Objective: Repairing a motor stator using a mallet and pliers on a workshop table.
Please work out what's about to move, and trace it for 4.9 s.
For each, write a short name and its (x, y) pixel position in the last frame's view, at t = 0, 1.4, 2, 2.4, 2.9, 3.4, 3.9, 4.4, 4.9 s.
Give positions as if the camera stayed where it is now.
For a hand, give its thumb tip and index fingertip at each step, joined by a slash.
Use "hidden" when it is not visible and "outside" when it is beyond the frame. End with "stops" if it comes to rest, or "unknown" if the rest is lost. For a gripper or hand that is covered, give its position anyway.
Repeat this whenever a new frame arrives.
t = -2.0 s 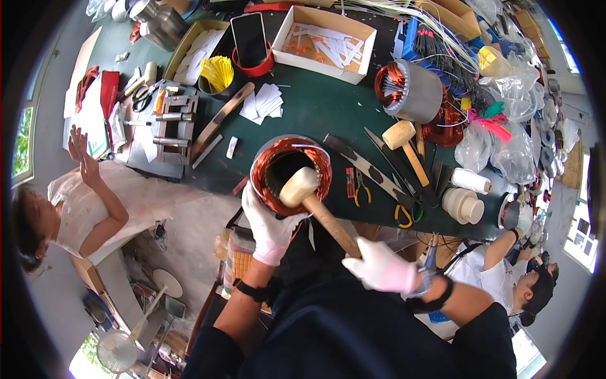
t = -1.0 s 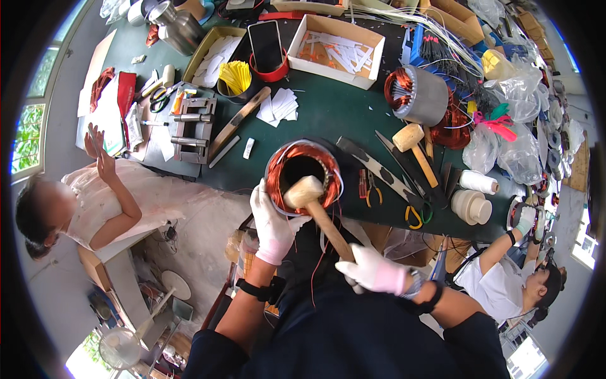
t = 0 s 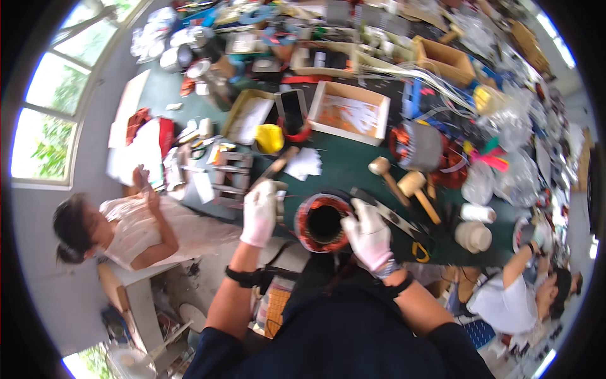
beige stepped cylindrical forming plug: (473, 236) (468, 235) (403, 276) (327, 225) (329, 226) (332, 227) (334, 227) (340, 229) (348, 230)
flat stick with black tape patches: (390, 215) (390, 215) (390, 215) (390, 215) (390, 215) (390, 215) (390, 215) (390, 215) (405, 218)
left hand: (270, 180)/(286, 188) (287, 224)/(285, 208) (293, 204)/(301, 202) (293, 208)/(303, 209) (315, 224)/(315, 207) (315, 226)/(323, 211) (335, 220)/(348, 197) (359, 247)/(371, 232) (301, 187)/(308, 173)
right hand: (346, 225)/(359, 206) (468, 235)/(488, 228) (401, 295)/(417, 268) (329, 257)/(334, 225) (311, 235)/(320, 218) (308, 228)/(316, 223) (433, 239)/(418, 248) (397, 244)/(393, 243) (400, 228)/(399, 222)

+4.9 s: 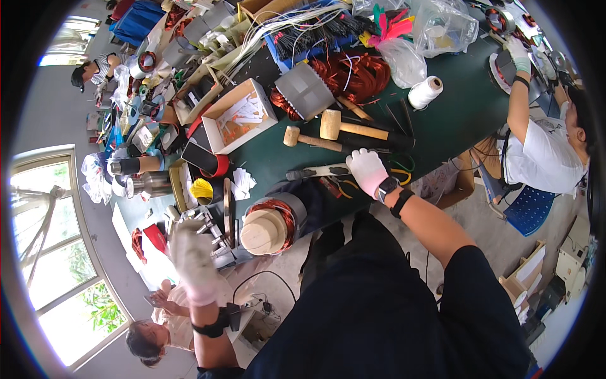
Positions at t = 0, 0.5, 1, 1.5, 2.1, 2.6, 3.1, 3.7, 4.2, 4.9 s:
motor stator with copper windings: (278, 218) (278, 218) (279, 222) (278, 219) (280, 214) (278, 215) (276, 213) (276, 213) (275, 217) (273, 229)
beige stepped cylindrical forming plug: (262, 232) (266, 229) (267, 229) (270, 226) (269, 223) (268, 223) (268, 222) (266, 223) (263, 229) (191, 269)
flat stick with black tape patches: (327, 171) (291, 210) (294, 193) (290, 204) (299, 183) (294, 199) (293, 202) (286, 201) (283, 196) (280, 222)
left hand: (192, 238)/(193, 223) (273, 246)/(265, 215) (275, 244)/(265, 220) (275, 234)/(263, 218) (268, 225)/(259, 214) (270, 233)/(266, 220) (273, 237)/(270, 217) (271, 236)/(268, 218) (274, 240)/(258, 214) (192, 278)/(165, 267)
right hand: (358, 169)/(354, 163) (317, 236)/(322, 225) (319, 222)/(324, 213) (318, 232)/(321, 224) (315, 222)/(322, 213) (324, 228)/(328, 218) (315, 233)/(320, 223) (311, 226)/(319, 217) (315, 229)/(320, 216) (326, 231)/(328, 226)

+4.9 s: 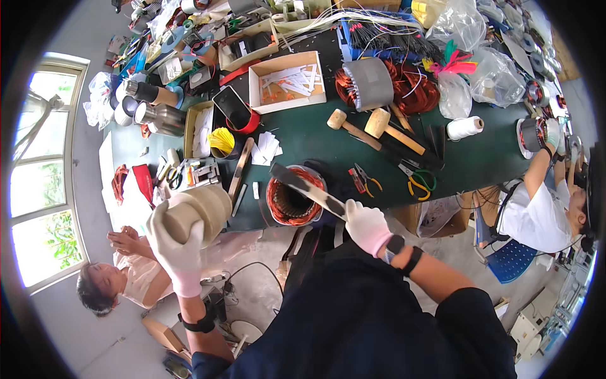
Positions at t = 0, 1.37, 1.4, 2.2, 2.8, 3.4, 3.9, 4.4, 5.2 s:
beige stepped cylindrical forming plug: (197, 214) (378, 127) (383, 133) (468, 154) stops
flat stick with black tape patches: (312, 191) (368, 208) (377, 206) (390, 195) (383, 161) stops
left hand: (192, 226)/(165, 204) (380, 141)/(389, 103) (387, 148)/(395, 112) (457, 164)/(470, 138) (103, 284)/(103, 270) (289, 204)/(270, 170) (213, 168)/(221, 165) (265, 198)/(265, 184) (268, 212)/(264, 192)
right hand: (349, 216)/(353, 211) (392, 236)/(395, 231) (398, 237)/(400, 232) (403, 220)/(407, 218) (330, 224)/(325, 190) (302, 186)/(300, 176) (325, 179)/(330, 157) (276, 182)/(279, 177) (278, 179)/(282, 177)

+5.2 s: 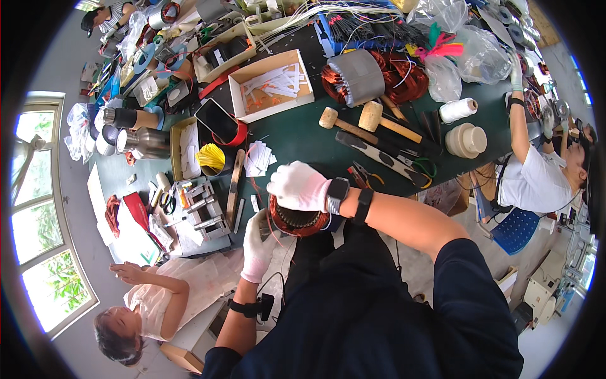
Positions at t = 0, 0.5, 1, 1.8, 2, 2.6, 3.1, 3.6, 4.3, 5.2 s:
chair with orange woven seat: hidden hidden hidden hidden (398, 298) (353, 286) (353, 286) (352, 305) (385, 280) hidden
left hand: (273, 230)/(265, 209) (282, 232)/(273, 189) (274, 197)/(270, 177) (189, 176)/(199, 182) (201, 164)/(208, 169) (259, 116)/(259, 118) (261, 175)/(256, 171) (241, 209)/(234, 202) (246, 225)/(236, 221) (251, 260)/(253, 252)
right hand: (279, 195)/(283, 192) (321, 216)/(311, 188) (301, 177)/(299, 176) (432, 180)/(420, 175) (417, 208)/(414, 206) (364, 247)/(366, 253) (367, 249)/(364, 262) (353, 271)/(354, 278) (360, 240)/(361, 237) (376, 221)/(377, 212)

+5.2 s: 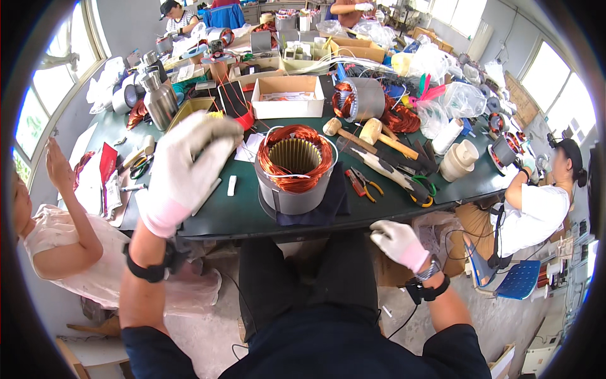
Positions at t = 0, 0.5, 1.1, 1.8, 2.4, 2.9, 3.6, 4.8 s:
yellow-handled pliers: (367, 184) (367, 184) (367, 184) (369, 183) (332, 188) hidden hidden hidden
left hand: (219, 141)/(230, 132) (247, 150)/(255, 135) (273, 196)/(282, 172) (284, 195)/(292, 172) (292, 191)/(289, 163) (299, 179)/(287, 161) (291, 169)/(292, 158) (302, 162)/(294, 165)
right hand: (375, 235)/(374, 227) (440, 170)/(443, 163) (317, 198)/(319, 171) (373, 195)/(378, 184) (336, 201)/(344, 200) (338, 184)/(338, 177) (331, 204)/(337, 202) (330, 184)/(342, 181)

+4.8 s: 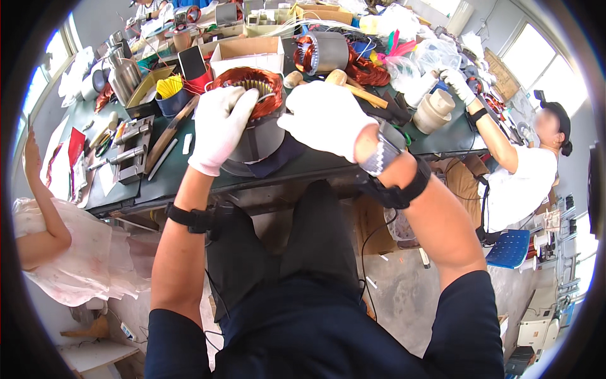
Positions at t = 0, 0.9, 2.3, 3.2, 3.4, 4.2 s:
left hand: (253, 95)/(247, 102) (259, 92)/(253, 90) (250, 116)/(244, 101) (249, 122)/(250, 98) (247, 123)/(245, 103) (249, 107)/(237, 110)
right hand: (286, 117)/(300, 115) (278, 103)/(288, 95) (282, 109)/(293, 105) (301, 130)/(315, 131) (296, 126)/(310, 128) (295, 118)/(304, 117)

